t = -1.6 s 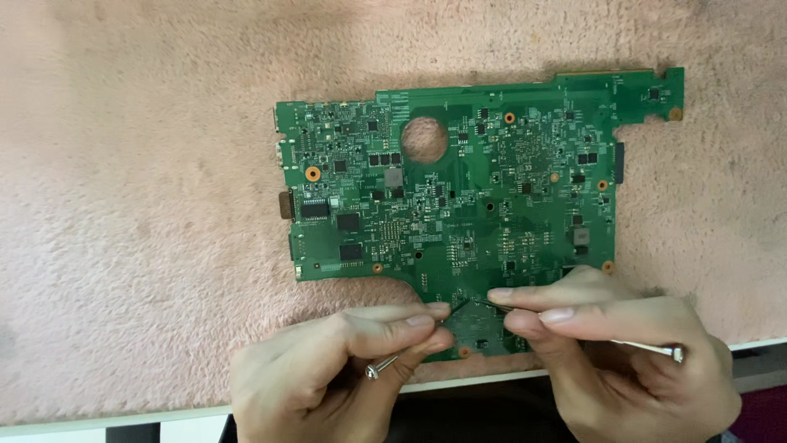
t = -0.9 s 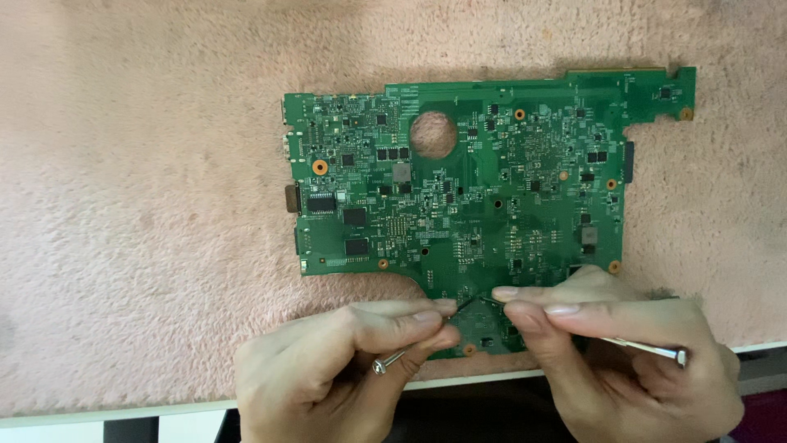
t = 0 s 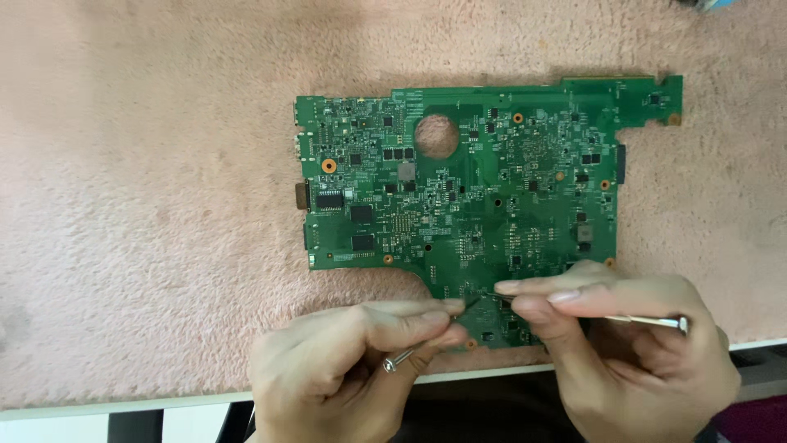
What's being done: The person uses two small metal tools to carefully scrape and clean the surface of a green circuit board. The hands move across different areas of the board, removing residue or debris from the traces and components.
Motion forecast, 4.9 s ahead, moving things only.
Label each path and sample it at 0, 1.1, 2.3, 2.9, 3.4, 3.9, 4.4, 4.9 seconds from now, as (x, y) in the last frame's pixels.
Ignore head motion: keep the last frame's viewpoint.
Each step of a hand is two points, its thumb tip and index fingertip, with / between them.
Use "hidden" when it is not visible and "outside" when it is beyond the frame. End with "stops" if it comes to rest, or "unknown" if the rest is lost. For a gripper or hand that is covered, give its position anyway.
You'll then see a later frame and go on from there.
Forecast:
small silver precision screwdriver: (429, 335) (430, 328) (423, 333) (411, 328) (409, 322) (374, 304) (408, 288) (409, 280)
small silver precision screwdriver: (584, 311) (579, 313) (571, 314) (562, 317) (564, 309) (641, 287) (561, 264) (555, 268)
left hand: (460, 332)/(445, 329) (435, 321)/(452, 321) (430, 329)/(441, 331) (430, 322)/(428, 316) (436, 313)/(424, 307) (406, 297)/(395, 285) (431, 288)/(427, 278) (435, 283)/(430, 270)
right hand: (533, 293)/(566, 302) (526, 308)/(556, 304) (515, 306)/(547, 307) (508, 311)/(548, 307) (511, 297)/(544, 297) (582, 267)/(611, 277) (512, 255)/(537, 260) (510, 266)/(537, 260)

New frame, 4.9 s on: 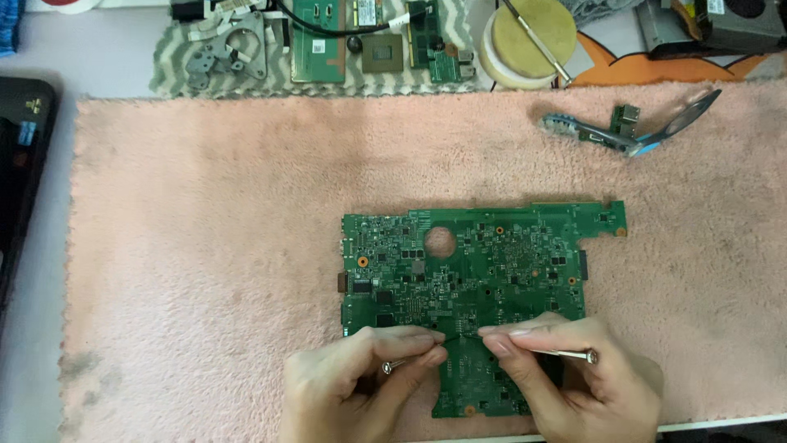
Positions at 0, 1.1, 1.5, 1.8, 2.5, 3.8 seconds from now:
small silver precision screwdriver: (418, 353) (420, 355) (423, 356) (423, 356) (429, 357) (408, 329)
left hand: (437, 356)/(434, 346) (439, 351)/(436, 349) (442, 354)/(439, 352) (442, 354)/(441, 351) (446, 358)/(443, 348) (430, 331)/(423, 327)

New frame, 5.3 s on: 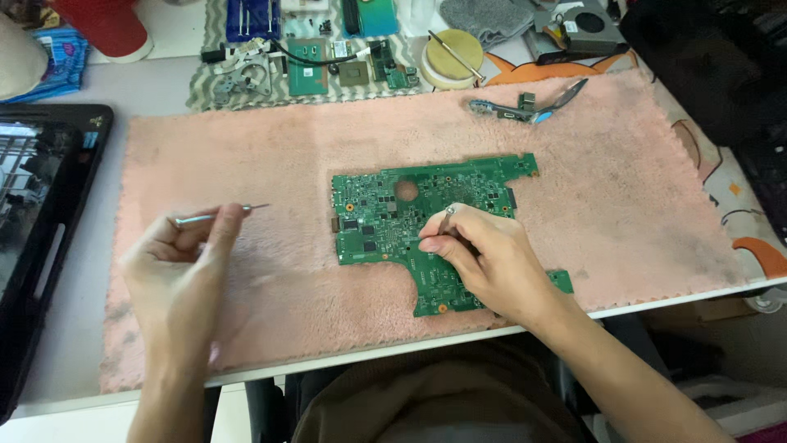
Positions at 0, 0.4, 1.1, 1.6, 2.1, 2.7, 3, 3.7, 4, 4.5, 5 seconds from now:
small silver precision screwdriver: (219, 214) (398, 248) (402, 240) (402, 242) (390, 237) stops
small silver precision screwdriver: (439, 229) (482, 196) (477, 224) (474, 229) (472, 228) (466, 238) (474, 222) (476, 224) (475, 230) (475, 234) (482, 226)
left hand: (234, 207)/(230, 213) (412, 252)/(410, 249) (414, 242)/(411, 240) (419, 245)/(414, 242) (404, 241)/(403, 233) (410, 244)/(405, 239) (409, 243)/(403, 238) stops
right hand: (430, 241)/(436, 245) (464, 202)/(463, 204) (453, 236)/(464, 225) (449, 239)/(466, 229) (453, 241)/(465, 230) (445, 249)/(454, 243) (454, 232)/(466, 222) (461, 233)/(468, 224) (458, 239)/(469, 234) (457, 243)/(470, 235) (463, 232)/(472, 226)

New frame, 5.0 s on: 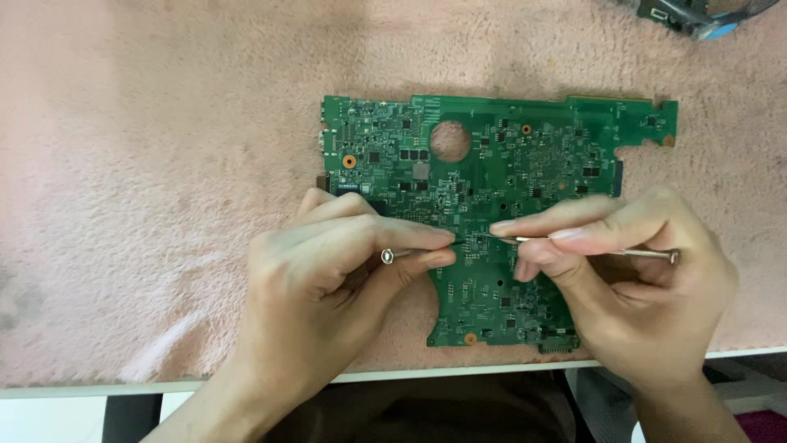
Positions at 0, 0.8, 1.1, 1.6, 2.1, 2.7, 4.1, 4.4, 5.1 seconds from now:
small silver precision screwdriver: (583, 249) (561, 255) (568, 247) (562, 252) (563, 252) (561, 260) (562, 252) (562, 251) (578, 225)
right hand: (541, 245)/(564, 245) (531, 256)/(552, 263) (520, 247)/(560, 248) (512, 254)/(549, 245) (510, 252)/(550, 245) (513, 266)/(541, 258) (514, 257)/(553, 251) (513, 255)/(552, 251) (530, 232)/(562, 215)

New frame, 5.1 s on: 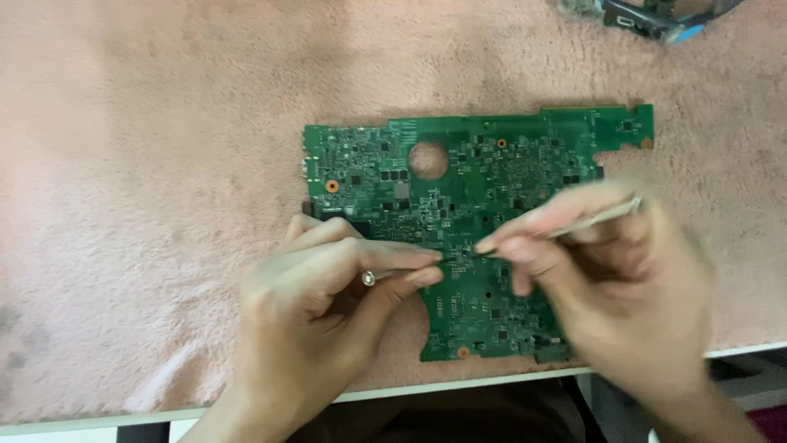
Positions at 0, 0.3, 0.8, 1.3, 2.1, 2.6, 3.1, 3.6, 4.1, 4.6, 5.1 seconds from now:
small silver precision screwdriver: (405, 271) (407, 273) (410, 273) (409, 272) (409, 271) (410, 273) (412, 274) (412, 275) (414, 277) (415, 277) (432, 272)
small silver precision screwdriver: (556, 233) (494, 186) (487, 202) (490, 197) (492, 204) (490, 206) (556, 236) (534, 235) (535, 239) (534, 243) (575, 233)
left hand: (433, 270)/(430, 269) (432, 268)/(433, 269) (437, 266)/(435, 261) (435, 265)/(433, 260) (435, 265)/(433, 260) (437, 267)/(435, 261) (442, 268)/(436, 263) (442, 270)/(436, 265) (444, 274)/(440, 265) (446, 274)/(439, 264) (461, 273)/(454, 262)
right hand: (511, 242)/(540, 224) (469, 219)/(504, 210) (462, 236)/(463, 208) (463, 220)/(477, 204) (466, 225)/(490, 216) (459, 232)/(471, 216) (518, 257)/(539, 234) (499, 250)/(519, 235) (499, 256)/(524, 243) (497, 263)/(520, 250) (533, 247)/(559, 231)

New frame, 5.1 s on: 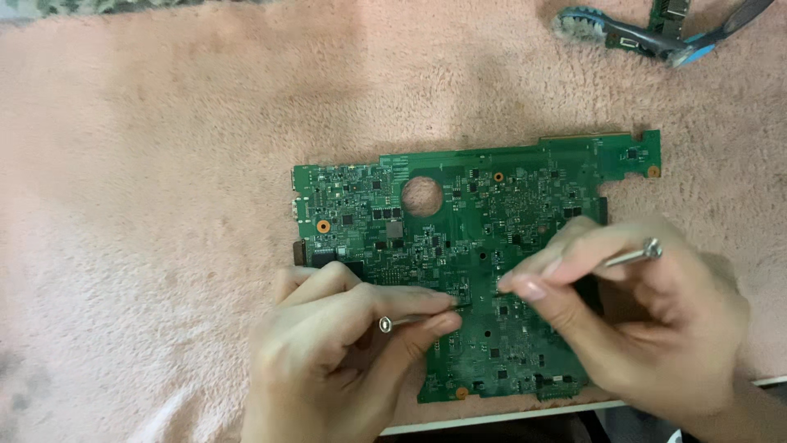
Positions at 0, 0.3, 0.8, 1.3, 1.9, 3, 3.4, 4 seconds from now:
small silver precision screwdriver: (424, 316) (432, 312) (433, 314) (415, 309) stops
small silver precision screwdriver: (574, 272) (563, 284) (558, 291) (592, 274) (633, 244) (606, 259) (548, 288) (551, 283)
left hand: (454, 317)/(446, 306) (463, 308)/(454, 301) (466, 306)/(458, 306) (448, 306)/(441, 304) (445, 302)/(438, 302) stops
right hand: (531, 284)/(557, 271) (524, 296)/(546, 282) (509, 310)/(533, 295) (526, 280)/(570, 270) (594, 249)/(629, 235) (567, 266)/(631, 250) (523, 292)/(544, 299) (524, 289)/(538, 297)

